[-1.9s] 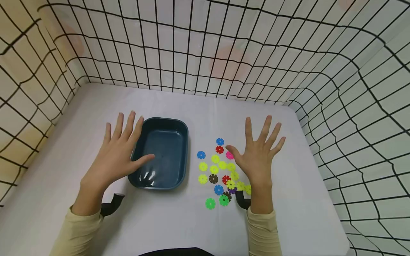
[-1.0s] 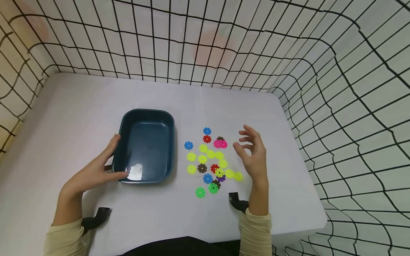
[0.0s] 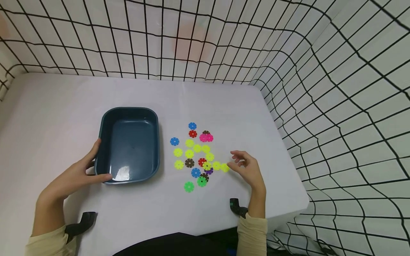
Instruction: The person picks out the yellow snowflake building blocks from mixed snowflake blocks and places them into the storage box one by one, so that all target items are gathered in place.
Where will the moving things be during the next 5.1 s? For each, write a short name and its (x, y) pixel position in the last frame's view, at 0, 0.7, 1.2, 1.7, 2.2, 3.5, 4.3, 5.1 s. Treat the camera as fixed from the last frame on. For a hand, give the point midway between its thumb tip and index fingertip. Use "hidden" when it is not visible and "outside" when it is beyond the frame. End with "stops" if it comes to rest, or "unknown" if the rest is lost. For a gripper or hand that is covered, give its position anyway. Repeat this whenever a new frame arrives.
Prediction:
yellow snowflake block: (225, 168) (225, 168) (225, 168) (224, 166) (225, 167) (219, 161) (188, 144) (147, 124)
right hand: (233, 157) (227, 167) (225, 166) (226, 166) (227, 168) (219, 161) (188, 146) (149, 126)

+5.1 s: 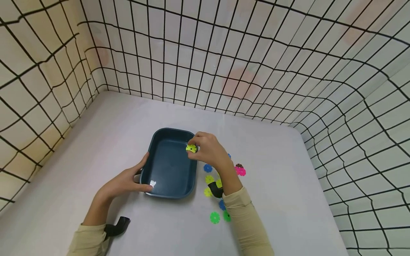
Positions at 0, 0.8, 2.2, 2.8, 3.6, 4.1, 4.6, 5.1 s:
yellow snowflake block: (191, 148) (166, 136) hidden (170, 144) stops
right hand: (191, 150) (167, 137) (165, 140) (170, 137) (215, 149) (220, 171) (211, 191) (209, 194)

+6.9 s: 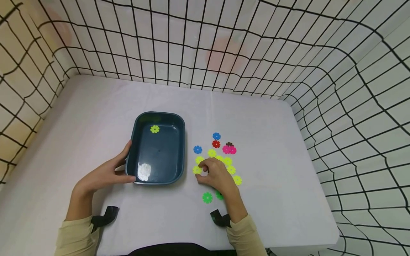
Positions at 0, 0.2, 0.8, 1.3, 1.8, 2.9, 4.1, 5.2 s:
yellow snowflake block: (197, 170) (197, 170) (198, 169) (197, 167) (196, 163) (176, 138) (144, 125) (145, 135)
right hand: (200, 172) (201, 171) (200, 170) (200, 168) (199, 163) (181, 139) (148, 125) (151, 136)

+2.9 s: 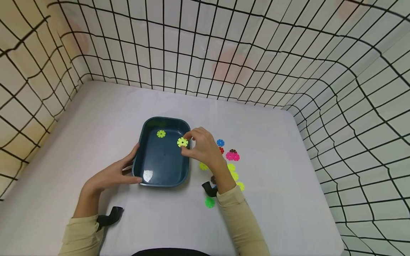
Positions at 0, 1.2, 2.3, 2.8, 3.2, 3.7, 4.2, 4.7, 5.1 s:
yellow snowflake block: (183, 142) (152, 129) (152, 139) stops
right hand: (187, 143) (155, 129) (157, 140) (156, 138) (151, 135) (163, 132) (190, 136) (199, 152) (202, 160)

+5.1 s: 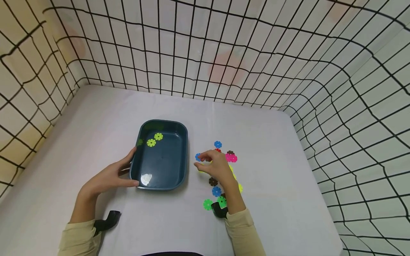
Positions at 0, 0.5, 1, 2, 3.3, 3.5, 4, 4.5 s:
yellow snowflake block: (201, 170) (201, 170) (202, 167) (202, 167) (199, 164) (198, 162) (196, 156) (189, 146)
right hand: (200, 162) (202, 166) (203, 167) (204, 167) (201, 165) (200, 163) (198, 156) (191, 146)

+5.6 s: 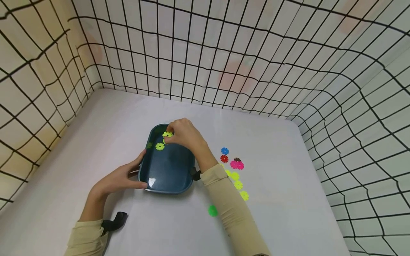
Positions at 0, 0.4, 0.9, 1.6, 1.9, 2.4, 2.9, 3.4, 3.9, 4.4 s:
yellow snowflake block: (167, 134) (161, 134) hidden hidden hidden hidden (159, 152) stops
right hand: (169, 136) (163, 135) (163, 147) (158, 153) (157, 152) (159, 150) (159, 146) (162, 141) (188, 141) (207, 149)

